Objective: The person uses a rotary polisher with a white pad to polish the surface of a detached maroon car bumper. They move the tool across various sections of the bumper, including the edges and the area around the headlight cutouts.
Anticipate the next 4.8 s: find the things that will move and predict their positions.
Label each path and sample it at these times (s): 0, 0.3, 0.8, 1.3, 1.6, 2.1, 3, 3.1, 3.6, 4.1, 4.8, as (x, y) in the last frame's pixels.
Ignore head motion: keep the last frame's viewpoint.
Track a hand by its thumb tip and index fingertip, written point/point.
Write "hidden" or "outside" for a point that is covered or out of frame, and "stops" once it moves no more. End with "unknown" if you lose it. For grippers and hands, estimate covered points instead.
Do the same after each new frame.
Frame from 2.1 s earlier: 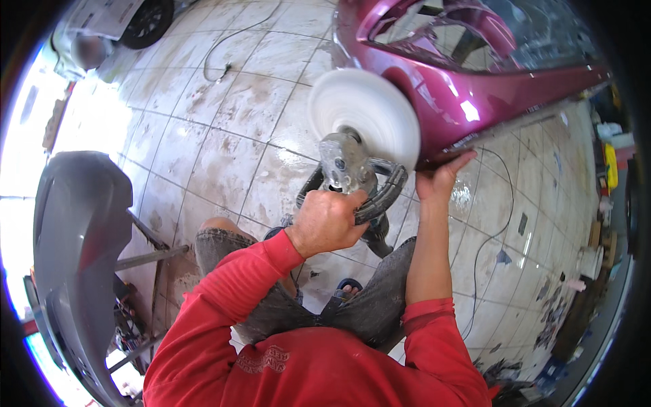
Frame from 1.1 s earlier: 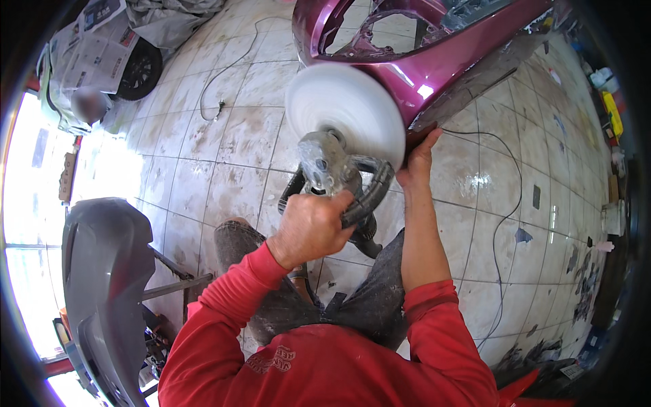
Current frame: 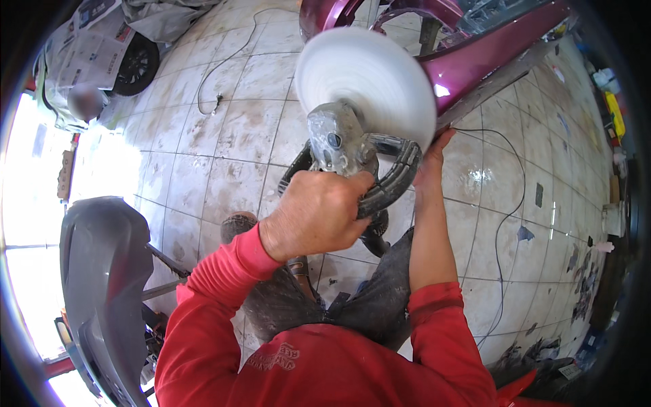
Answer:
rotary polisher with white pad: (346, 148) (336, 158) (381, 114) (321, 133) (319, 125) (331, 161) (321, 133) (312, 122) (327, 136) (315, 122) (346, 145)
left hand: (365, 211)/(365, 186) (357, 205)/(350, 186) (394, 198)/(394, 170) (339, 166)/(333, 150) (343, 171)/(336, 155) (353, 188)/(346, 176) (338, 158)/(334, 146) (331, 142)/(326, 133) (338, 175)/(339, 162) (325, 150)/(329, 137) (347, 195)/(353, 173)
right hand: (454, 132)/(428, 115) (448, 126)/(418, 114) (441, 120)/(409, 107) (454, 128)/(425, 112) (462, 132)/(433, 117) (476, 136)/(446, 115) (484, 140)/(455, 120) (484, 141)/(454, 119) (483, 141)/(454, 121) (482, 141)/(457, 121) (477, 146)/(454, 126)

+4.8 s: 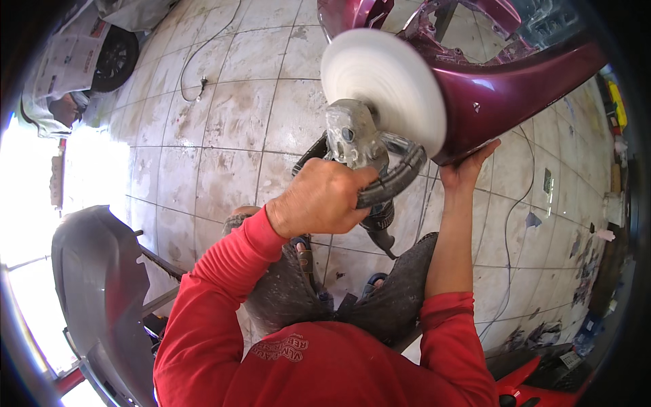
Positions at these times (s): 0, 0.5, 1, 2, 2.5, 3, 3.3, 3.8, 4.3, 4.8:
rotary polisher with white pad: (359, 142) (332, 114) (361, 128) (324, 113) (327, 116) (308, 114) (319, 125) (306, 116) (304, 110) (295, 86)
left hand: (361, 202)/(368, 176) (343, 163)/(341, 142) (369, 175)/(364, 155) (335, 145)/(337, 132) (337, 155)/(342, 136) (325, 143)/(325, 129) (330, 167)/(335, 144) (322, 152)/(325, 140) (315, 138)/(320, 127) (306, 109)/(311, 96)
right hand: (500, 142)/(472, 115) (492, 140)/(467, 112) (482, 130)/(457, 111) (498, 170)/(480, 138) (434, 133)/(432, 125) (419, 126)/(422, 115) (422, 126)/(425, 119) (422, 123)/(424, 115) (420, 132)/(418, 100) (425, 137)/(423, 102)

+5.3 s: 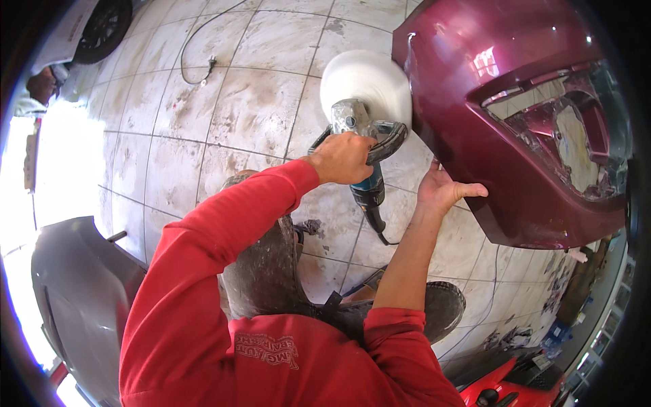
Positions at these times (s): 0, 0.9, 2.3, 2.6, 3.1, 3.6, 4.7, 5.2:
rotary polisher with white pad: (356, 130) (370, 123) (362, 99) (363, 102) (359, 92) (356, 116) (370, 163) (360, 155)
left hand: (364, 166)/(369, 148) (372, 163)/(377, 149) (371, 132)/(374, 116) (372, 134)/(374, 119) (368, 119)/(371, 104) (368, 151)/(370, 136) (381, 207)/(381, 188) (373, 191)/(374, 172)

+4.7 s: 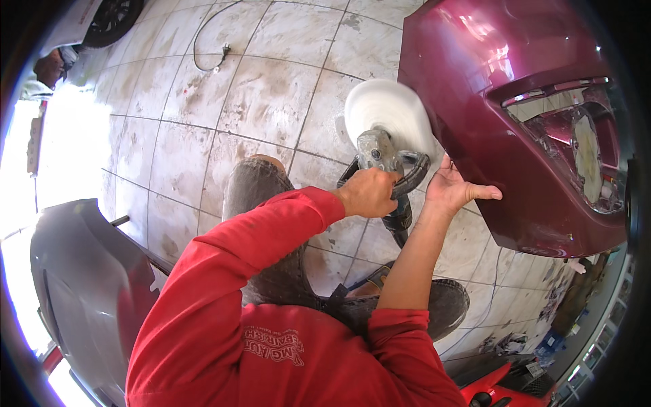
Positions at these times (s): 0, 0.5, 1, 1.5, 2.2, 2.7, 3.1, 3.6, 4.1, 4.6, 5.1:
rotary polisher with white pad: (381, 158) (372, 149) (373, 133) (385, 125) (396, 136) (392, 143) (424, 205) (425, 166) (463, 100) (450, 92) (455, 103)
left hand: (390, 201)/(391, 184) (383, 185)/(384, 167) (384, 171)/(387, 150) (383, 172)/(391, 151) (391, 160)/(392, 148) (394, 173)/(396, 157) (422, 256)/(426, 236) (421, 210)/(422, 188) (464, 143)/(458, 120) (476, 160)/(476, 128) (459, 211)/(489, 180)
right hand: (503, 200)/(485, 147) (502, 200)/(489, 146) (496, 200)/(487, 152) (490, 197)/(481, 156) (503, 248)/(490, 201) (523, 236)/(509, 217) (525, 222)/(509, 192) (512, 208)/(500, 184) (479, 212)/(458, 190) (388, 175)/(424, 142) (372, 172)/(413, 125)

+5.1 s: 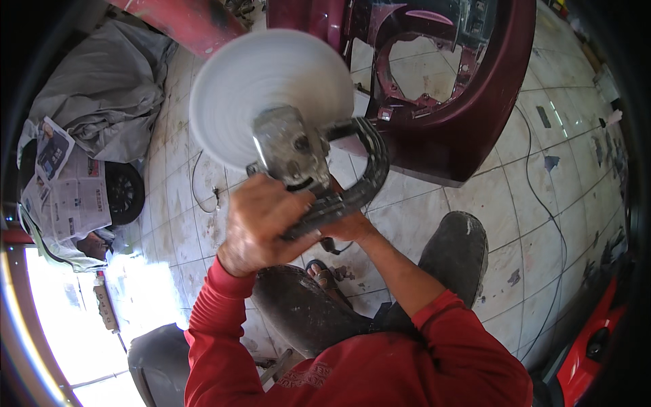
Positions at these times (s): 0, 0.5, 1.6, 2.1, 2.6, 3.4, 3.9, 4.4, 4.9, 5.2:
rotary polisher with white pad: (293, 158) (281, 149) (271, 139) (253, 78) (232, 45) outside outside (214, 19) (196, 36) (209, 77)
left hand: (317, 231)/(307, 201) (304, 223)/(308, 190) (276, 210)/(272, 176) (236, 131)/(225, 99) (197, 32)/(195, 41) outside outside (199, 7)/(182, 3) (200, 17)/(184, 18) (208, 86)/(204, 79)
right hand: (303, 232)/(309, 182) (285, 230)/(281, 185) (280, 223)/(282, 173) (253, 159)/(281, 113) (223, 108)/(261, 75) (178, 38)/(221, 14) (181, 25)/outside (172, 60)/(229, 36) (383, 174)/(379, 170) (388, 169)/(392, 159)

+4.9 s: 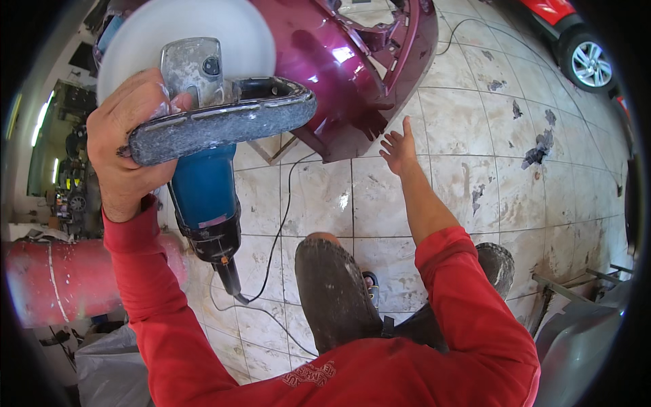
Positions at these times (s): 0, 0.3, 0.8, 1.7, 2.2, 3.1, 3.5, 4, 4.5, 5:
rotary polisher with white pad: (198, 127) (289, 138) (350, 174) (359, 189) (356, 204) (350, 170) (225, 106) (186, 82) (345, 168) (369, 201)
left hand: (178, 102)/(160, 108) (292, 164)/(292, 138) (368, 220)/(365, 221) (374, 239)/(371, 239) (376, 242)/(372, 242) (372, 222)/(369, 220) (180, 74)/(162, 48) (142, 54)/(124, 38) (359, 227)/(357, 226) (382, 244)/(378, 243)
right hand: (406, 115)/(390, 132) (403, 109)/(384, 116) (405, 105)/(388, 112) (406, 103)/(388, 112) (408, 102)/(391, 110) (411, 104)/(394, 114) (412, 107)/(394, 113) (407, 108)/(392, 116) (403, 105)/(385, 114) (404, 103)/(382, 114)

